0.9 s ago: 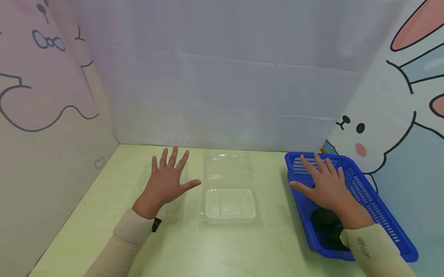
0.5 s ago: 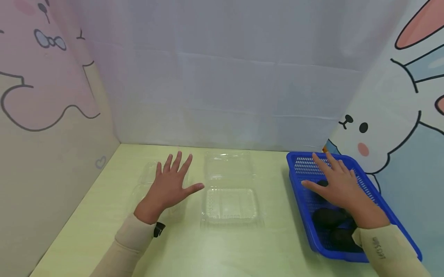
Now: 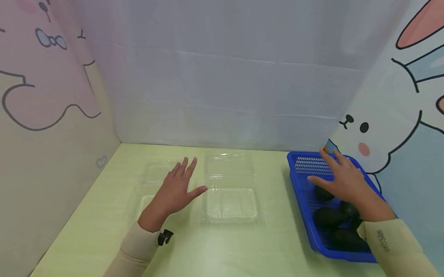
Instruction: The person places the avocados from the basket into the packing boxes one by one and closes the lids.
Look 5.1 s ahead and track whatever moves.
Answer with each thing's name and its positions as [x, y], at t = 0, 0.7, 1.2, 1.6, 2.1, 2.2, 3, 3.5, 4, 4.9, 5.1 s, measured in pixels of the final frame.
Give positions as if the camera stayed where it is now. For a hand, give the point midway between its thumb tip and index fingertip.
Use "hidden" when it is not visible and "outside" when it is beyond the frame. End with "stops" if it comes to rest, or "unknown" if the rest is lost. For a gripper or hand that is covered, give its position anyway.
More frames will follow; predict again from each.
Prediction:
dark green avocado: [323, 192] [323, 192] [323, 192] [323, 192] [323, 192] [323, 192] [322, 189] [322, 189] [325, 183] [301, 155] [287, 155]
left hand: [200, 174] [211, 183] [212, 186] [210, 187] [204, 186] stops
right hand: [315, 163] [317, 163] [317, 172] [315, 178] [316, 183] [316, 184] [316, 188] [316, 189] [321, 185] [293, 155] [280, 155]

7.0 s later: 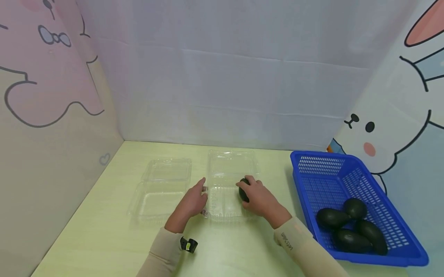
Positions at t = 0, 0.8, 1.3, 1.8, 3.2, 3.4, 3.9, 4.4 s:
right hand: [238, 194] [239, 197] [243, 192] [284, 183] [323, 220] [323, 221] [320, 220] [320, 217]

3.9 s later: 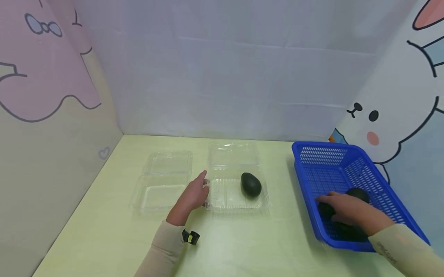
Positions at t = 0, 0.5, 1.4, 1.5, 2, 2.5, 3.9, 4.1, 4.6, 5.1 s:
dark green avocado: [328, 209] [328, 207] [330, 168] [325, 164] [285, 164] [257, 176] [234, 196] [235, 198] [238, 199] [238, 200]
right hand: [321, 211] [321, 209] [320, 171] [316, 167] [278, 169] [251, 181] [228, 200] [229, 201] [242, 199] [272, 192]

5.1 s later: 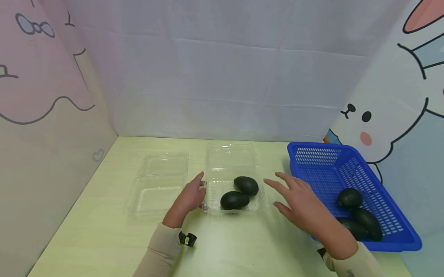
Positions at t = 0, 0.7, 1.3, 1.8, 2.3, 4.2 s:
dark green avocado: [350, 199] [350, 199] [350, 199] [350, 199] [350, 199] [342, 192]
right hand: [269, 193] [308, 175] [327, 170] [335, 174] [335, 180] [333, 197]

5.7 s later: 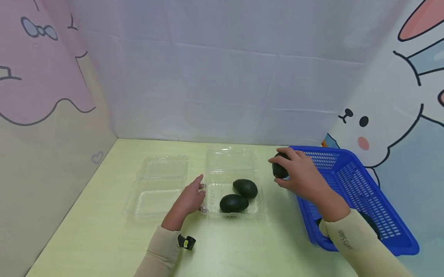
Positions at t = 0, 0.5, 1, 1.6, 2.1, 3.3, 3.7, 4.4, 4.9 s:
dark green avocado: [281, 165] [253, 174] [239, 180] [229, 185] [228, 187] [218, 190] stops
right hand: [271, 171] [243, 179] [229, 186] [220, 190] [219, 190] [247, 169] [248, 169] [252, 162] [257, 161]

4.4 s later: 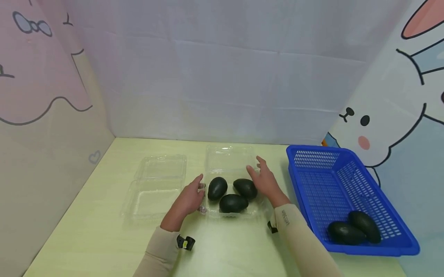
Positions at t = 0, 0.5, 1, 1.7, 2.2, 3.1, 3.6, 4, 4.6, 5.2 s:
clear plastic clamshell box: [232, 182] [232, 182] [232, 182] [232, 178] [232, 176] [235, 185] [235, 190] [235, 191] stops
left hand: [202, 183] [201, 176] [207, 162] [207, 160] [204, 154] [203, 156] [204, 168] [205, 178] unknown
right hand: [252, 161] [256, 160] [258, 159] [262, 157] [266, 152] [270, 159] [267, 169] [267, 179] [266, 191] [263, 199]

